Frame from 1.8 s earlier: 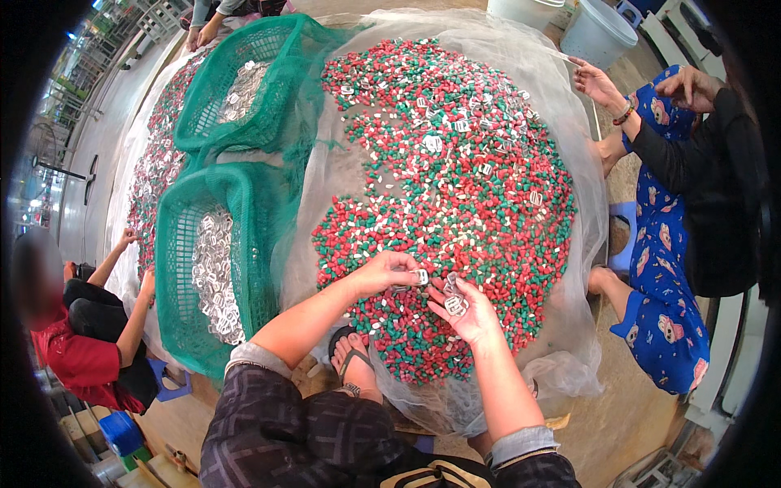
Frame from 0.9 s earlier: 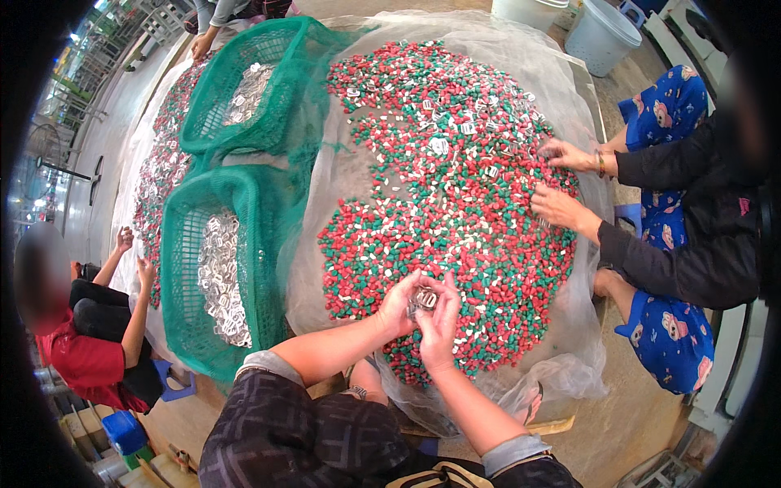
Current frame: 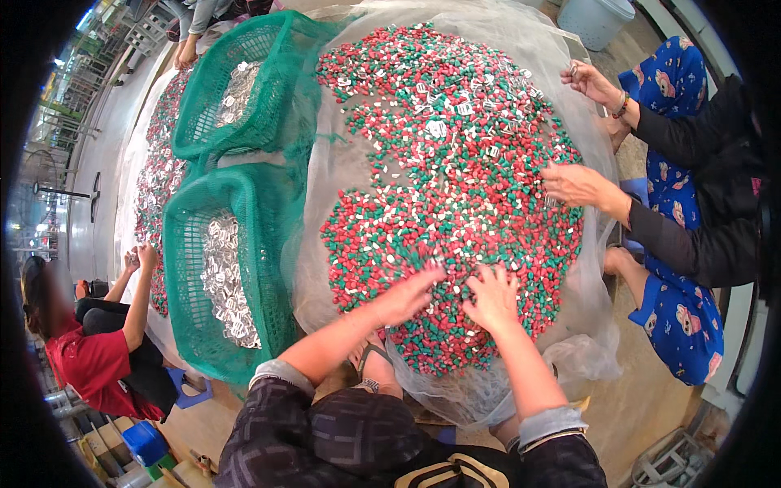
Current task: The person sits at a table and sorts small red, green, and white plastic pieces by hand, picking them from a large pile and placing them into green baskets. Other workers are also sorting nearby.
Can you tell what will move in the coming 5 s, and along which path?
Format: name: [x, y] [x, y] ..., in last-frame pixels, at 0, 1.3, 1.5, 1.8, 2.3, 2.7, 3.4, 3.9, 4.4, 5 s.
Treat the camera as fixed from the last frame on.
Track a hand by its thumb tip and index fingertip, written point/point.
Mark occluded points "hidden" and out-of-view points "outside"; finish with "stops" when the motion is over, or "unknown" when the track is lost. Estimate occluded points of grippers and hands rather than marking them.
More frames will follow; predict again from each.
handful of silver metal buckles: hidden [405, 258] [400, 254] [400, 251] [398, 247] [401, 238] [305, 134] [240, 66] stops
small bunch of silver metal buckles: hidden [432, 262] [432, 262] [432, 262] [432, 262] [432, 262] [439, 267] [444, 270] [341, 262] [204, 246]
left hand: [425, 293]/[437, 268] [401, 270]/[415, 252] [396, 267]/[412, 250] [400, 259]/[417, 236] [402, 262]/[413, 237] [400, 247]/[399, 233] [277, 131]/[286, 137] [432, 266]/[434, 260] [341, 234]/[343, 237] [184, 235]/[199, 226]
right hand: [465, 301]/[467, 278] [466, 288]/[471, 280] [464, 288]/[468, 280] [458, 288]/[462, 282] [451, 289]/[453, 283] [450, 291]/[452, 286] [424, 275]/[420, 266] [453, 276]/[453, 270] [475, 273]/[475, 262] [523, 260]/[522, 255]

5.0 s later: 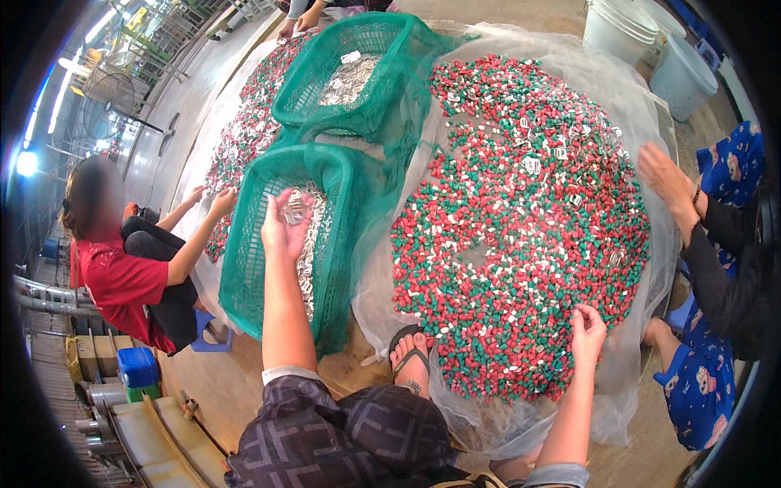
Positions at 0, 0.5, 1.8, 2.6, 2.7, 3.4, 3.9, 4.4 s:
pile of red, green and white plastic pieces: [525, 229] [526, 233] [535, 242] stops
silver metal buckle: hidden hidden hidden hidden hidden hidden [559, 331] [533, 322]
left hand: [272, 195]/[287, 192] [500, 354]/[516, 328] [476, 359]/[499, 343] [482, 325]/[497, 322] [485, 293]/[494, 287] [500, 285]/[517, 254] [529, 332]/[546, 330] [512, 321]/[524, 317]
right hand: [578, 311]/[578, 307] [581, 319]/[585, 314] [570, 333]/[592, 333] [576, 323]/[600, 312] [563, 320]/[587, 306] [554, 328]/[566, 325] [560, 336]/[569, 325] [536, 327]/[541, 329]

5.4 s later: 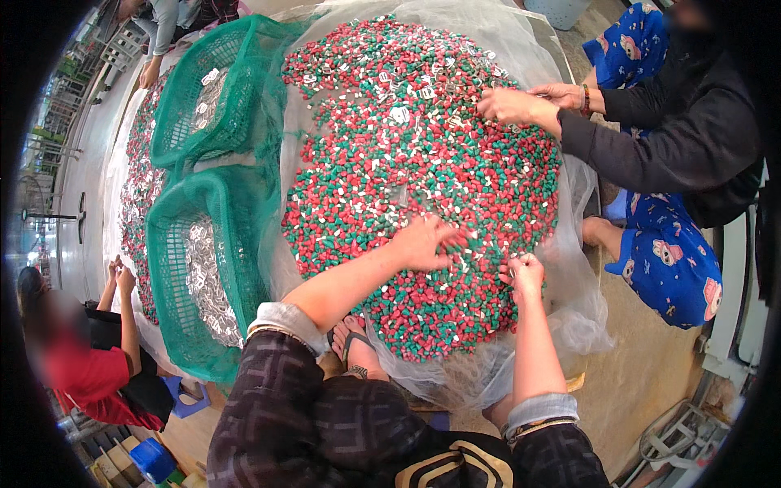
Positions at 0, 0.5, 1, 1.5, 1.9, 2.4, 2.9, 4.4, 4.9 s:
left hand: [446, 264]/[453, 231] [372, 212]/[361, 182] [361, 172]/[346, 149] [391, 220]/[386, 194] [422, 249]/[410, 222] [361, 248]/[339, 231] [356, 323]/[371, 318] [407, 321]/[439, 311] [391, 218]/[376, 199]
right hand: [512, 258]/[516, 259] [522, 263]/[519, 247] [529, 226]/[524, 205] [489, 264]/[470, 250] [509, 247]/[492, 232] [521, 229]/[513, 224] [522, 227]/[513, 222] [479, 258]/[474, 254] [469, 253]/[471, 248]

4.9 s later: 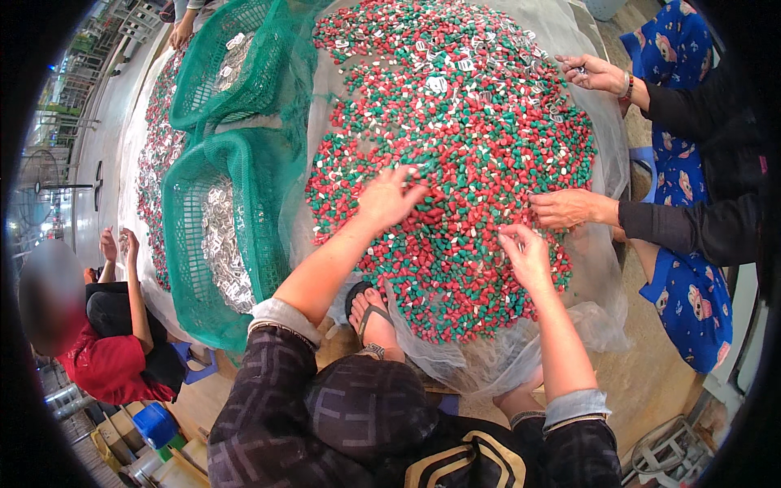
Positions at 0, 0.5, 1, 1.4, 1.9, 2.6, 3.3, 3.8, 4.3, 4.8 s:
pile of red, green and white plastic pieces: [451, 166] [452, 156] [451, 139] [452, 146] [452, 105] [467, 127] [453, 154] [452, 138] [455, 135] [465, 129]
left hand: [425, 191]/[411, 170] [446, 165]/[430, 147] [381, 70]/[373, 65] [331, 36]/[317, 34] [446, 87]/[452, 80] [478, 82]/[482, 75] [315, 60]/[311, 51] [346, 22]/[330, 14] [369, 10]/[359, 1] [428, 41]/[430, 27]
right hand: [502, 237]/[505, 232] [503, 216]/[504, 215] [568, 202]/[578, 214] [557, 200]/[570, 207] [556, 203]/[567, 211] [554, 200]/[567, 207] [559, 206]/[573, 209] [559, 203]/[572, 210] [560, 209]/[573, 217] [560, 209]/[573, 218]

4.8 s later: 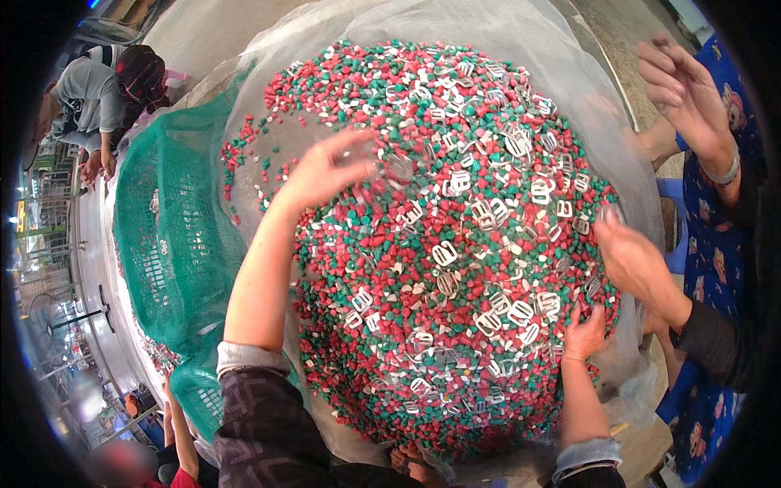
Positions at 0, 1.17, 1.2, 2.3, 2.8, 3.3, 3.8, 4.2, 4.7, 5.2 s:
pile of red, green and white plastic pieces: [449, 250] [446, 302] stops
stack of silver metal buckles: hidden [526, 320] [528, 322] [418, 417] [402, 421] [418, 418] [423, 436] [447, 426] [461, 423] [460, 431]
left hand: [358, 156]/[353, 123] [464, 337]/[447, 303] [473, 346]/[458, 311] [426, 421]/[426, 414] [409, 422]/[408, 415] [421, 422]/[413, 417] [427, 436]/[424, 433] [444, 437]/[439, 429] [454, 429]/[446, 420] [459, 440]/[453, 432]
right hand: [579, 303]/[594, 304] [549, 321]/[557, 308] [544, 326]/[552, 312] [512, 400]/[493, 390] [534, 399]/[503, 402] [493, 420]/[495, 412] [504, 423]/[501, 420] [489, 447]/[493, 442] [477, 430]/[484, 422] [468, 432]/[473, 427]

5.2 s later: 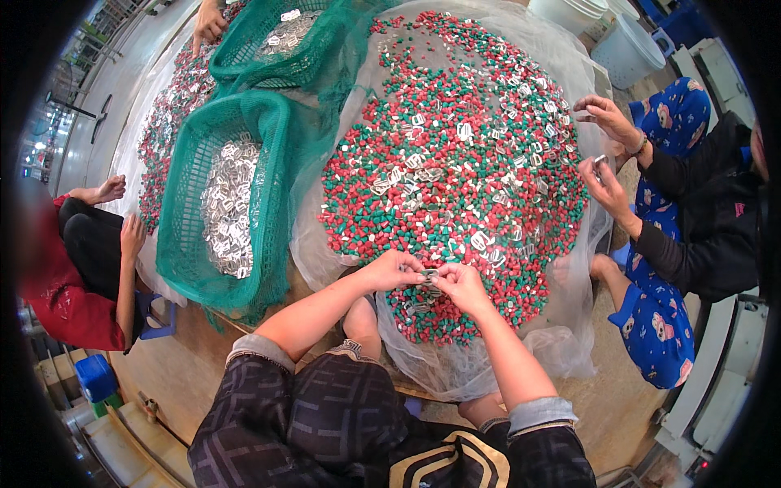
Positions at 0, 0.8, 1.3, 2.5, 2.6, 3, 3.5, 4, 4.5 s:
stack of silver metal buckles: [427, 274] [412, 285] [427, 300] [440, 271] [442, 269] [437, 274] [292, 51] hidden hidden
silver metal buckle: hidden [480, 241] [480, 241] [480, 241] [480, 241] [478, 240] [486, 239] [440, 245] [482, 268]
left hand: [424, 281]/[418, 277] [418, 299]/[416, 293] [423, 314]/[425, 305] [437, 276]/[433, 277] [435, 276]/[432, 278] [434, 279]/[430, 282] [311, 88]/[322, 88] [429, 244]/[427, 245] [374, 196]/[373, 199]
right hand: [435, 277]/[439, 279] [476, 261]/[478, 264] [454, 283]/[457, 285] [451, 275]/[446, 275] [451, 273]/[447, 275] [460, 261]/[468, 246] [491, 244]/[493, 239] [452, 243]/[447, 243] [497, 225]/[460, 235]

